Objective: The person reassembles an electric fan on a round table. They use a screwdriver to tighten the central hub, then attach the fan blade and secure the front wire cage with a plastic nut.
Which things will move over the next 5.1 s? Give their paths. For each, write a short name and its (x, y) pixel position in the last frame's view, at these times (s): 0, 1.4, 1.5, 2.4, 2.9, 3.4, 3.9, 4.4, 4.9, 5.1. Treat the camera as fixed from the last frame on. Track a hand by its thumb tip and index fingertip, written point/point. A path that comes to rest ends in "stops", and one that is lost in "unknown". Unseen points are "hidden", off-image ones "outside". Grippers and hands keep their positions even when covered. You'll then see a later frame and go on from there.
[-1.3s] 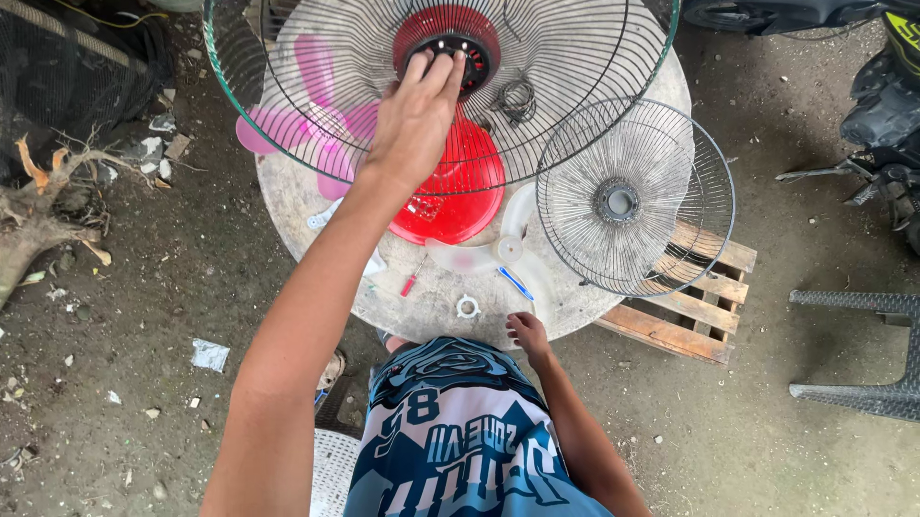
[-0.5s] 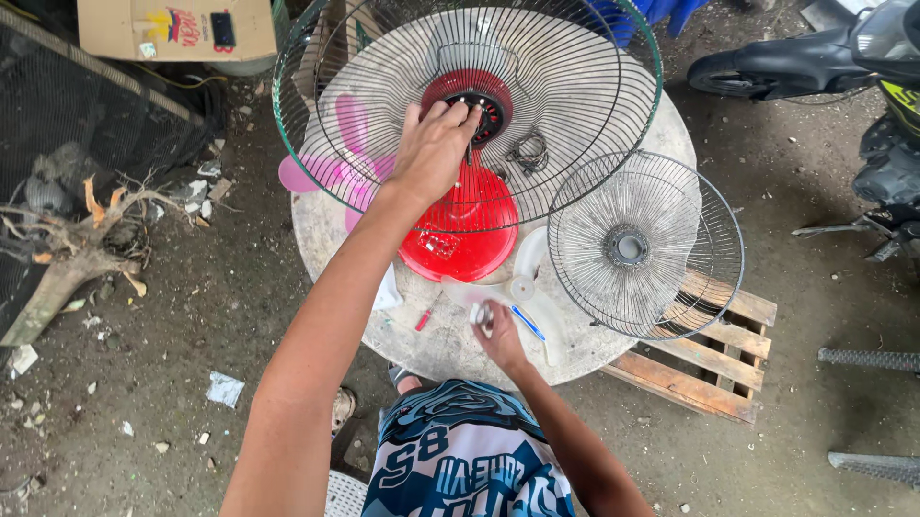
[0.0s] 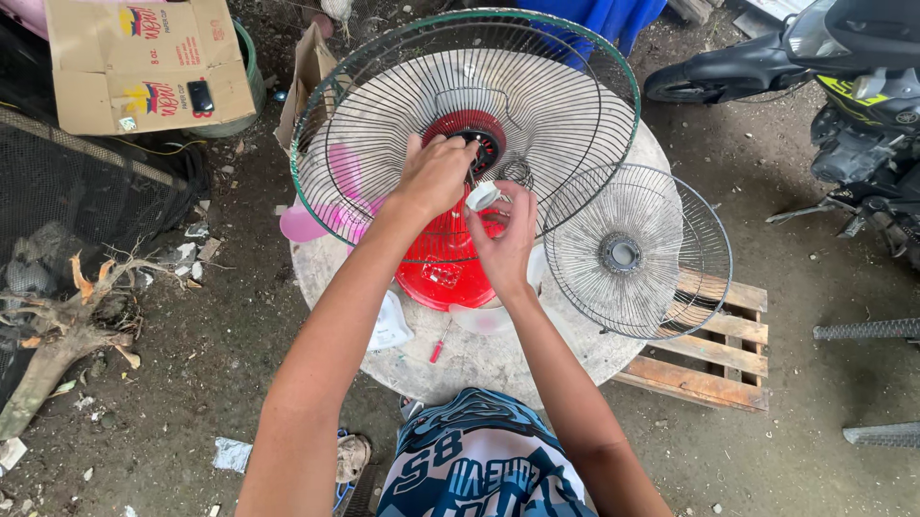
white plastic lock nut: (483, 197) hidden hidden (469, 158) (472, 158) (476, 163) (476, 162) (477, 162) (484, 162) (486, 159)
left hand: (452, 175)/(473, 147) (482, 147)/(481, 134) (477, 137)/(482, 110) (377, 66)/(374, 48) (376, 66)/(371, 47) (385, 73)/(379, 55) (388, 75)/(385, 58) stops
right hand: (469, 212)/(495, 186) (466, 199)/(480, 159) (459, 193)/(481, 158) (456, 171)/(480, 145) (460, 170)/(485, 144) (464, 175)/(485, 148) (470, 175)/(489, 150) (463, 192)/(480, 151) (503, 152)/(488, 161) (477, 156)/(504, 158)

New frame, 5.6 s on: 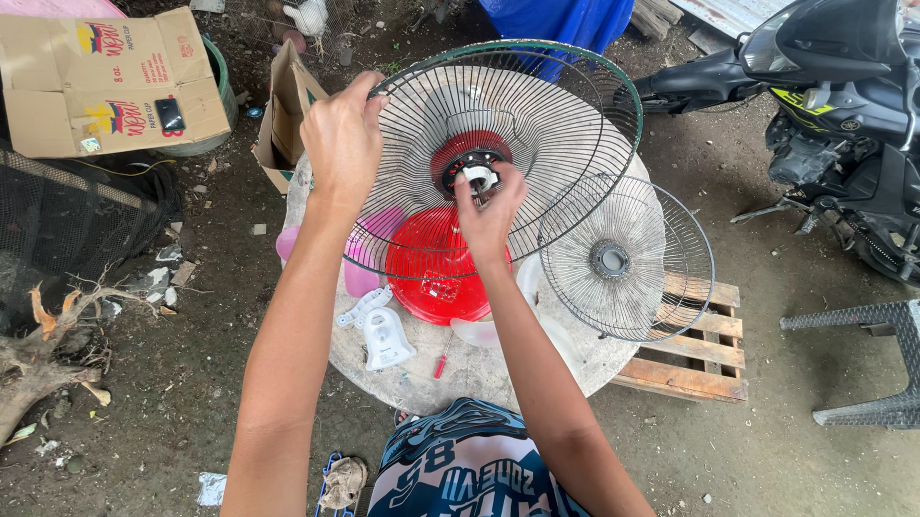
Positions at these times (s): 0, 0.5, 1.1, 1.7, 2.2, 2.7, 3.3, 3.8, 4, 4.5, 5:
left hand: (383, 96)/(377, 77) (385, 100)/(380, 81) (386, 99)/(381, 78) (390, 92)/(386, 72) (391, 92)/(388, 73) (392, 90)/(390, 71) (392, 93)/(388, 74) stops
right hand: (460, 180)/(496, 163) (462, 191)/(488, 170) (460, 179)/(485, 171) (480, 159)/(496, 166) (476, 188)/(468, 164) (500, 163)/(485, 177) (496, 171)/(468, 184) (471, 179)/(500, 175) (500, 164)/(498, 189) (497, 163)/(494, 183) (468, 182)/(508, 173)

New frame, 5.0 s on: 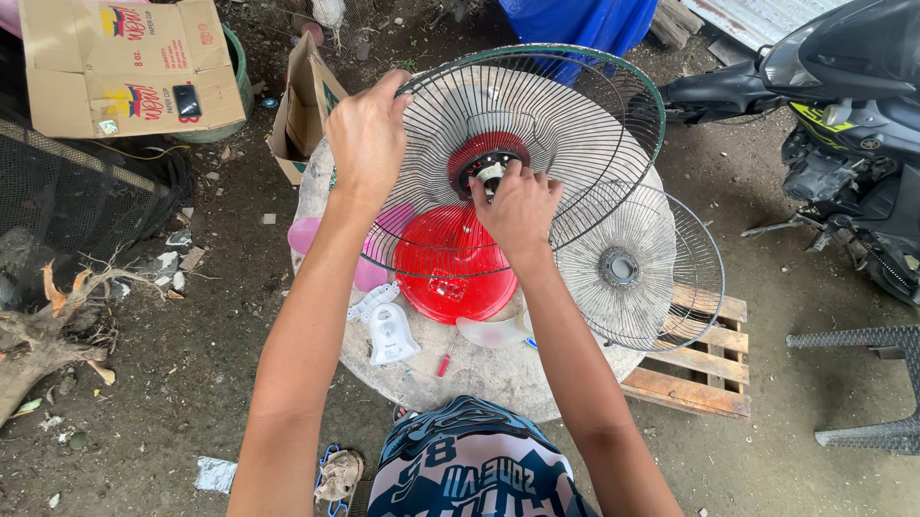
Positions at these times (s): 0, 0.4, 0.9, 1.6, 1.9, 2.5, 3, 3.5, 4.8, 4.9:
right hand: (474, 184)/(514, 177) (473, 181)/(507, 190) (482, 173)/(523, 182) (472, 183)/(506, 172) (475, 183)/(497, 169) (473, 176)/(508, 180) (479, 189)/(508, 163) (482, 203)/(473, 176) (497, 168)/(498, 178) (499, 165)/(486, 173)

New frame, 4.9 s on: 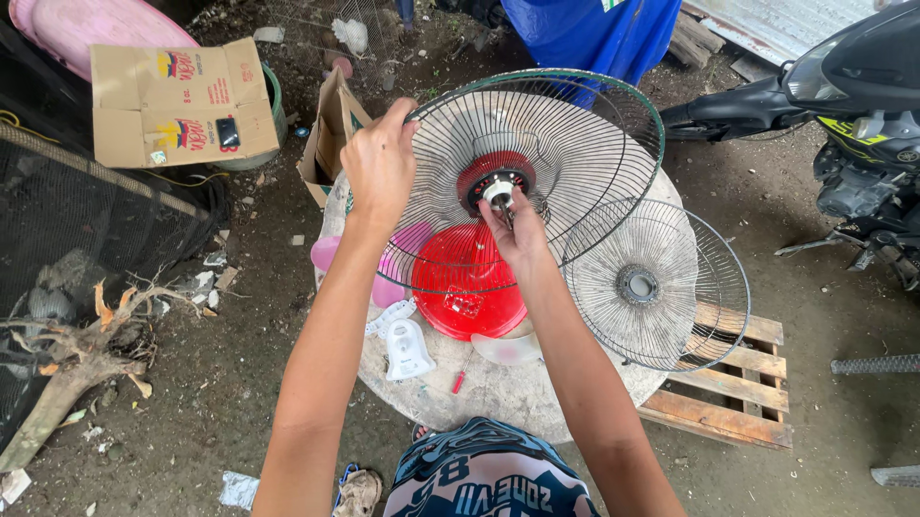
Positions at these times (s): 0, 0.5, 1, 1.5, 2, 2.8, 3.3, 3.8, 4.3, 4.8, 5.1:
right hand: (516, 184)/(502, 192) (492, 214)/(487, 185) (506, 184)/(510, 200) (482, 207)/(501, 182) (506, 185)/(517, 199) (513, 179)/(509, 196) (485, 191)/(518, 184) (524, 185)/(494, 202) (488, 201)/(515, 186) (521, 188)/(494, 203) (505, 183)/(516, 198)

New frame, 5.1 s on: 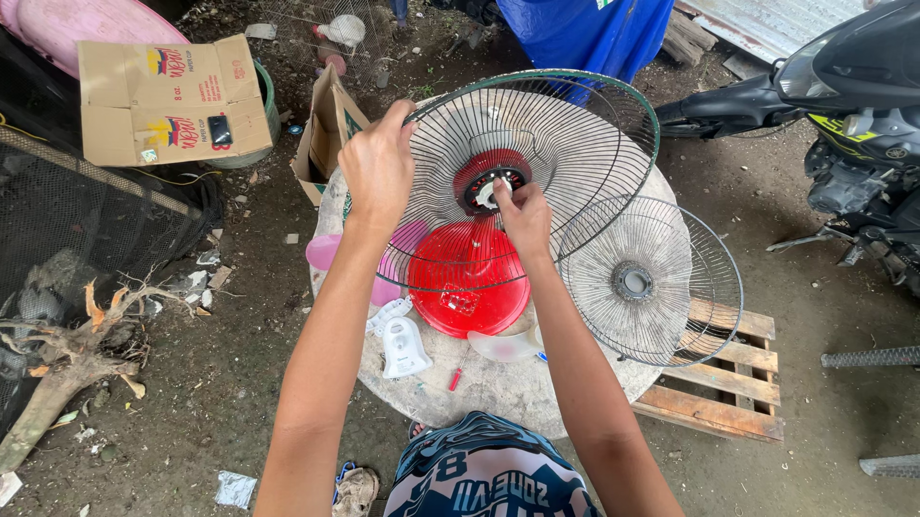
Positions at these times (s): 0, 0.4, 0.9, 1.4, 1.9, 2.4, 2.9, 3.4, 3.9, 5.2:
right hand: (499, 184)/(510, 198) (519, 180)/(521, 196) (483, 194)/(506, 182) (514, 184)/(511, 189) (488, 207)/(506, 178) (496, 183)/(508, 196) (480, 195)/(515, 184) (502, 178)/(518, 191) (520, 184)/(497, 198) (499, 183)/(521, 188)

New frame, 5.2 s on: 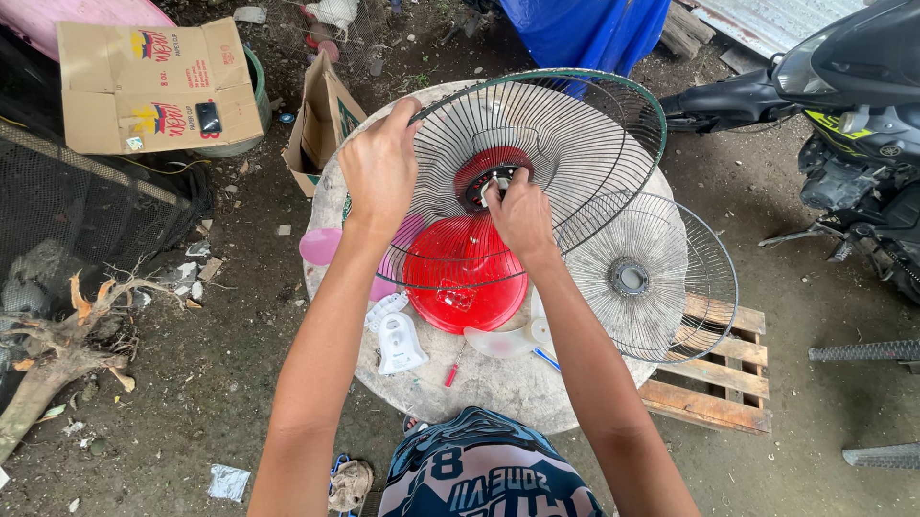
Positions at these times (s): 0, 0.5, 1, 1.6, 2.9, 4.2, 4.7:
white plastic lock nut: (494, 190) (496, 191) (497, 192) (499, 202) (488, 207) (483, 211) (494, 201)
green-rimmed wire fan cage: (500, 178) (502, 179) (505, 179) (512, 191) (495, 191) (485, 201) (498, 184)
left hand: (413, 124)/(411, 110) (416, 124)/(415, 109) (418, 129)/(419, 113) (421, 144)/(425, 129) (385, 161)/(342, 127) (334, 199)/(335, 191) (350, 195)/(340, 185)
right hand: (492, 183)/(514, 188) (500, 180)/(516, 190) (502, 185)/(522, 205) (506, 193)/(521, 214) (617, 240)/(621, 256) (622, 250)/(623, 257) (635, 222)/(629, 238)

